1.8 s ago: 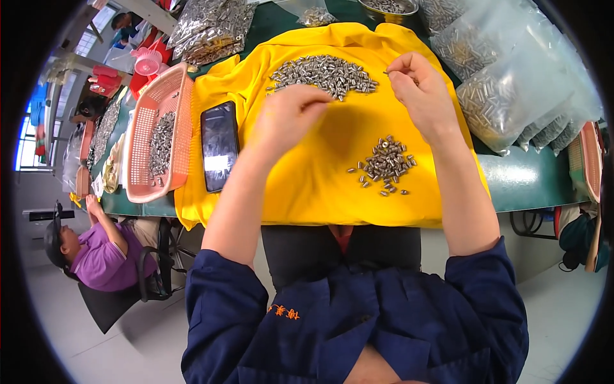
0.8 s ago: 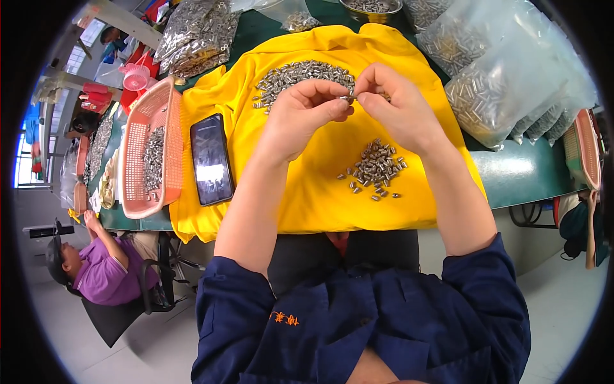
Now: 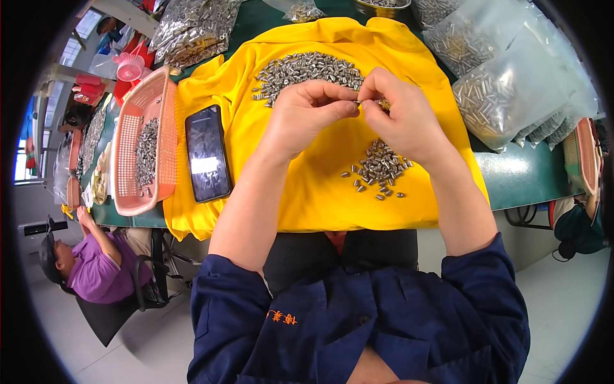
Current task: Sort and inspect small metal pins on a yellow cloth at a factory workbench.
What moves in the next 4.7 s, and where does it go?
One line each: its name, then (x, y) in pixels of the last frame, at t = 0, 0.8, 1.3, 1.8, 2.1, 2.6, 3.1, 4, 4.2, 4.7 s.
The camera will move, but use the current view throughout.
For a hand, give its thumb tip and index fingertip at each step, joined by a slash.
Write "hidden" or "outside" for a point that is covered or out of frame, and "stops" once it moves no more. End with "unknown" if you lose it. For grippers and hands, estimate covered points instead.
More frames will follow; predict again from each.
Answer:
thin metal gauge pin: (359, 103) (365, 90) (357, 94) (355, 97) (375, 78) (371, 70) (359, 91) (355, 102) (372, 81) (357, 95)
small silver metal barrel pin: hidden hidden hidden hidden hidden hidden (354, 92) (352, 101) (333, 91) (351, 96)
left hand: (350, 105)/(352, 95) (343, 103)/(349, 94) (341, 98)/(347, 89) (346, 98)/(349, 91) (365, 140)/(373, 129) (304, 108)/(308, 102) (347, 95)/(348, 87) (350, 104)/(350, 96) (331, 95)/(331, 88) (339, 97)/(345, 86)
right hand: (368, 103)/(368, 97) (375, 90)/(376, 87) (367, 96)/(365, 94) (365, 99)/(364, 95) (382, 76)/(380, 75) (380, 74)/(376, 71) (371, 91)/(368, 91) (366, 100)/(367, 98) (380, 85)/(382, 83) (367, 95)/(365, 93)

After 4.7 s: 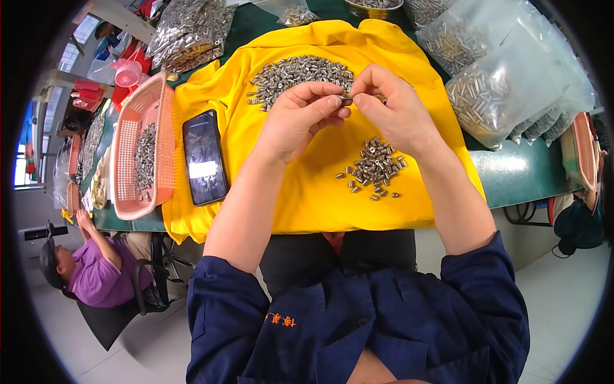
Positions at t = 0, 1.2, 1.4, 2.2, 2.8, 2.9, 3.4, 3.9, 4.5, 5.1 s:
thin metal gauge pin: (349, 97) (373, 69) (369, 71) (362, 80) (348, 94) (348, 95) (350, 102) stops
small silver metal barrel pin: hidden hidden hidden (330, 75) (343, 91) (343, 93) (347, 102) stops
left hand: (331, 99)/(337, 89) (350, 104)/(358, 92) (340, 88)/(345, 82) (321, 77)/(327, 68) (330, 90)/(337, 86) (332, 91)/(338, 88) (339, 103)/(345, 95) (342, 105)/(342, 96) (334, 103)/(339, 94) (341, 107)/(343, 99)
right hand: (359, 97)/(357, 95) (383, 74)/(382, 70) (380, 73)/(379, 70) (372, 80)/(371, 77) (357, 95)/(356, 93) (357, 97)/(355, 94) (358, 100)/(359, 97) stops

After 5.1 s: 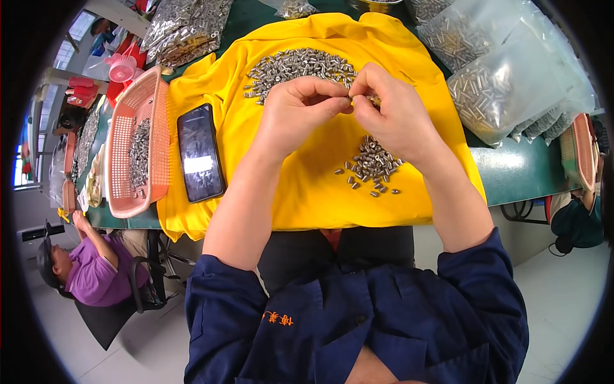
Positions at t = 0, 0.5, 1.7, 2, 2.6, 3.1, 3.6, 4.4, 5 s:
thin metal gauge pin: (350, 98) (362, 84) (352, 89) (382, 64) (366, 71) (355, 95) (356, 94) (361, 81) (342, 94)
small silver metal barrel pin: (347, 99) (336, 91) (346, 88) hidden hidden hidden hidden hidden hidden
small silver metal barrel pin: hidden hidden hidden hidden hidden (349, 95) (352, 95) (354, 82) (341, 95)
left hand: (341, 100)/(343, 92) (330, 95)/(333, 85) (336, 91)/(337, 84) (353, 138)/(362, 130) (322, 95)/(326, 90) (340, 97)/(344, 87) (345, 100)/(345, 93) (348, 92)/(352, 81) (335, 99)/(340, 92)
right hand: (358, 98)/(361, 94) (368, 86)/(370, 82) (361, 87)/(360, 89) (388, 66)/(386, 63) (375, 72)/(375, 71) (365, 92)/(362, 89) (360, 94)/(361, 92) (364, 87)/(364, 82) (350, 98)/(351, 92)

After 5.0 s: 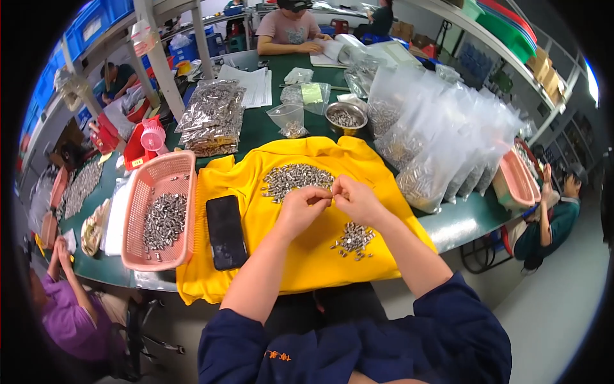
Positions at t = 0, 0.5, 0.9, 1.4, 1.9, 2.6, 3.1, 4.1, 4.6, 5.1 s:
thin metal gauge pin: (333, 196) (339, 198) (339, 198) (339, 189) (340, 195) (337, 196) (337, 197) (340, 195) (338, 199) (343, 188)
right hand: (338, 198)/(338, 194) (342, 200)/(342, 196) (341, 199)/(341, 196) (343, 190)/(342, 186) (343, 196)/(342, 193) (341, 197)/(342, 193) (341, 197)/(341, 194) (343, 196)/(343, 193) (341, 201)/(342, 197) (347, 189)/(347, 186)

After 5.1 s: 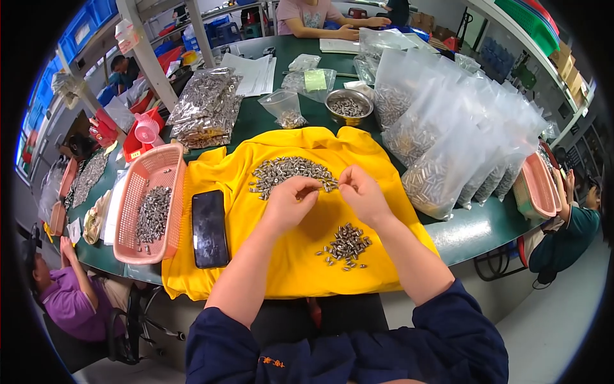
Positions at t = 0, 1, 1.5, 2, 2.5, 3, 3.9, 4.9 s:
thin metal gauge pin: (336, 186) (331, 190) (331, 194) (333, 195) (356, 176) (341, 186) (339, 179) (331, 183)
small silver metal barrel pin: (319, 189) (322, 190) (328, 195) (331, 195) (297, 177) (277, 96) hidden hidden
left hand: (315, 194)/(318, 188) (320, 195)/(320, 190) (319, 195)/(322, 188) (324, 197)/(327, 190) (295, 180)/(296, 174) (275, 98)/(274, 94) (288, 181)/(291, 178) (282, 166)/(281, 164)
right hand: (340, 187)/(341, 184) (338, 190)/(338, 186) (336, 196)/(336, 192) (337, 196)/(339, 193) (357, 178)/(359, 174) (347, 191)/(349, 184) (345, 180)/(345, 176) (338, 185)/(338, 180)

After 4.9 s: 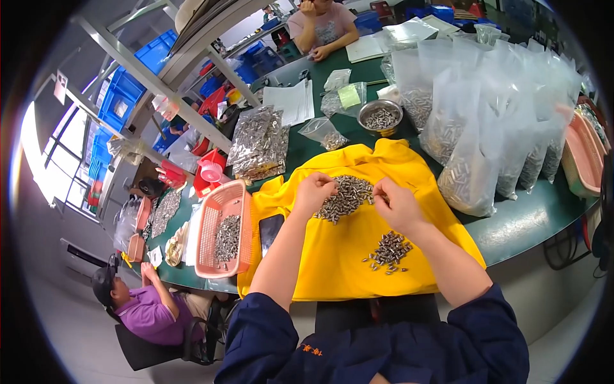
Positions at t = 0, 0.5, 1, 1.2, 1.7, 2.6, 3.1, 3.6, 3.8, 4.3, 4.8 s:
thin metal gauge pin: (372, 197) (408, 191) (375, 199) (375, 193) (375, 204) (376, 195) (378, 197) (375, 197) (374, 198) (372, 200) (370, 195)
small silver metal barrel pin: (337, 185) (359, 189) (373, 203) (370, 197) (375, 206) (371, 198) (374, 202) (372, 201) (369, 200) (367, 199) (365, 195)
left hand: (334, 185)/(333, 182) (354, 190)/(355, 185) (366, 206)/(369, 201) (365, 202)/(368, 195) (370, 208)/(373, 202) (366, 204)/(371, 196) (367, 208)/(372, 202) (366, 205)/(367, 200) (365, 204)/(365, 197) (361, 202)/(362, 195) (358, 198)/(361, 192)
right hand: (378, 198)/(378, 193) (412, 194)/(412, 190) (380, 198)/(380, 198) (379, 194)/(378, 192) (380, 204)/(380, 202) (381, 194)/(382, 192) (383, 197)/(383, 195) (381, 198)/(381, 195) (379, 199)/(380, 197) stops

